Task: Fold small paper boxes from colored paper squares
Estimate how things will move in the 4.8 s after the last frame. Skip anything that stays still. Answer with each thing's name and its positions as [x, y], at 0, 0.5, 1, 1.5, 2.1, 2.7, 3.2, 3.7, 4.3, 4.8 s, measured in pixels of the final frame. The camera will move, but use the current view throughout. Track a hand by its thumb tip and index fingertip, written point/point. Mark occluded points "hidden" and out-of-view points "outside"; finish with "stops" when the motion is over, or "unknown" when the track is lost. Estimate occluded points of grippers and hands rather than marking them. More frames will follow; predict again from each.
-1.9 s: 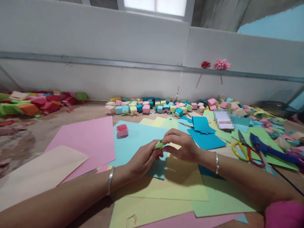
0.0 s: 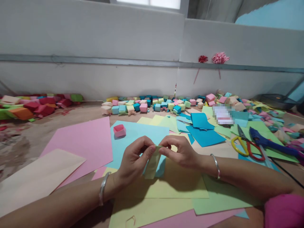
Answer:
light green folded paper: [153, 161] [158, 148] [154, 131] [155, 141] [159, 148] [161, 155] [156, 143] [155, 144] [157, 146] [157, 142]
left hand: [155, 146]/[152, 154] [160, 149]/[158, 149] [156, 141]/[147, 127] [157, 144]/[158, 145] [156, 146]/[158, 147] [158, 155]/[157, 160] [156, 146]/[156, 151] [155, 147]/[156, 150] [157, 151]/[160, 154] [156, 149]/[157, 157]
right hand: [160, 151]/[160, 153] [164, 143]/[166, 148] [165, 136]/[164, 136] [167, 140]/[161, 140] [167, 146]/[160, 147] [170, 151]/[171, 160] [165, 146]/[161, 142] [167, 146]/[160, 146] [164, 142]/[163, 145] [160, 146]/[161, 138]

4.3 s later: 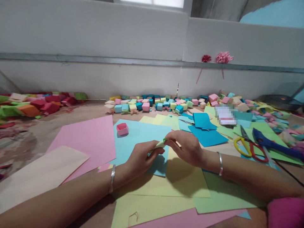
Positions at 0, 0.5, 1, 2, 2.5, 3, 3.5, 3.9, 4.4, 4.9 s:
light green folded paper: [160, 144] [159, 141] [159, 142] [161, 154] [162, 154] [162, 152] [162, 149] [162, 149] [165, 160] [161, 151]
left hand: [160, 150]/[163, 152] [159, 148]/[160, 155] [159, 148]/[160, 155] [161, 148]/[162, 151] [159, 146]/[156, 148] [157, 144]/[154, 143] [157, 148]/[156, 152] [155, 147]/[158, 152] [164, 145]/[158, 143] [159, 141]/[152, 148]
right hand: [167, 141]/[166, 143] [163, 144]/[164, 137] [166, 142]/[166, 149] [167, 149]/[172, 157] [168, 149]/[171, 155] [170, 146]/[172, 152] [168, 147]/[166, 150] [167, 150]/[170, 155] [167, 145]/[174, 152] [162, 150]/[173, 155]

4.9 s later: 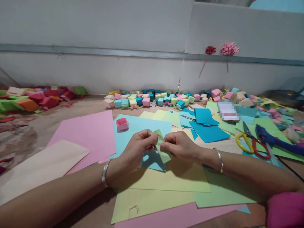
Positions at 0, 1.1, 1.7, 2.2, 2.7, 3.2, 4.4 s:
light green folded paper: [161, 146] [159, 142] [163, 141] [159, 140] [164, 142] [163, 142] [162, 146]
left hand: [159, 137]/[152, 144] [152, 143]/[154, 151] [157, 152]/[158, 151] [159, 156]/[156, 156] [158, 150]/[157, 151] [162, 146]/[157, 150] [147, 144]/[155, 141]
right hand: [162, 145]/[173, 151] [165, 139]/[165, 142] [178, 147]/[180, 154] [166, 140]/[164, 140] [176, 138]/[174, 141] [170, 140]/[171, 145] [177, 159]/[175, 163]

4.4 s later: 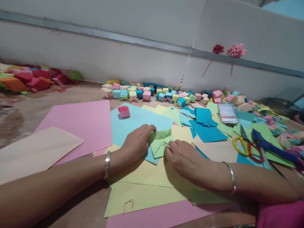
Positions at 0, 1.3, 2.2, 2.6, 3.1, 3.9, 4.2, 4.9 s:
light green folded paper: [161, 142] [160, 138] [169, 138] [170, 137] [168, 136] stops
left hand: [145, 139]/[153, 137] [149, 139]/[151, 146] [168, 154]/[156, 145] [166, 151]/[156, 147] [161, 143]/[156, 146] [160, 141]/[152, 148] [160, 142]/[155, 142] [157, 139]/[156, 137]
right hand: [175, 155]/[172, 160] [175, 140]/[170, 140] [189, 136]/[185, 136] [187, 140]/[185, 141] [179, 142]/[176, 143] [177, 137]/[173, 134] [176, 138]/[174, 136] [176, 137]/[175, 132]

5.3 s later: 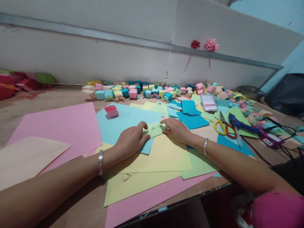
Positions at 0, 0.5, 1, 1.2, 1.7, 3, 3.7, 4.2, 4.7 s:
left hand: [148, 135]/[147, 131] [147, 137]/[151, 136] [146, 137]/[150, 137] [145, 136]/[151, 135] [146, 136]/[150, 136] [150, 142]/[159, 139] [135, 149]/[135, 157] unknown
right hand: [164, 130]/[161, 125] [165, 129]/[165, 132] [163, 130]/[164, 132] [164, 130]/[164, 132] [168, 128]/[167, 132] [172, 138]/[173, 141] stops

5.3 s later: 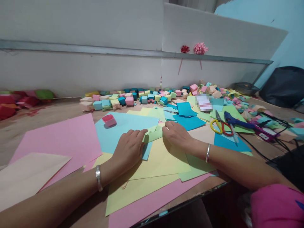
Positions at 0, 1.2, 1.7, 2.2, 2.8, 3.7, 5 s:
light green folded paper: [154, 134] [148, 155] [148, 147] [155, 141] [160, 142] [158, 145] [153, 144]
left hand: [142, 142]/[147, 134] [140, 140]/[149, 140] [154, 150]/[150, 149] [153, 149]/[160, 152] [154, 151]/[161, 153] [149, 152]/[146, 165] [140, 142]/[148, 143]
right hand: [169, 132]/[166, 132] [160, 145]/[159, 150] [156, 149]/[154, 144] [161, 143]/[163, 140] [169, 144]/[173, 140] [168, 142]/[169, 144] [162, 150]/[164, 150]

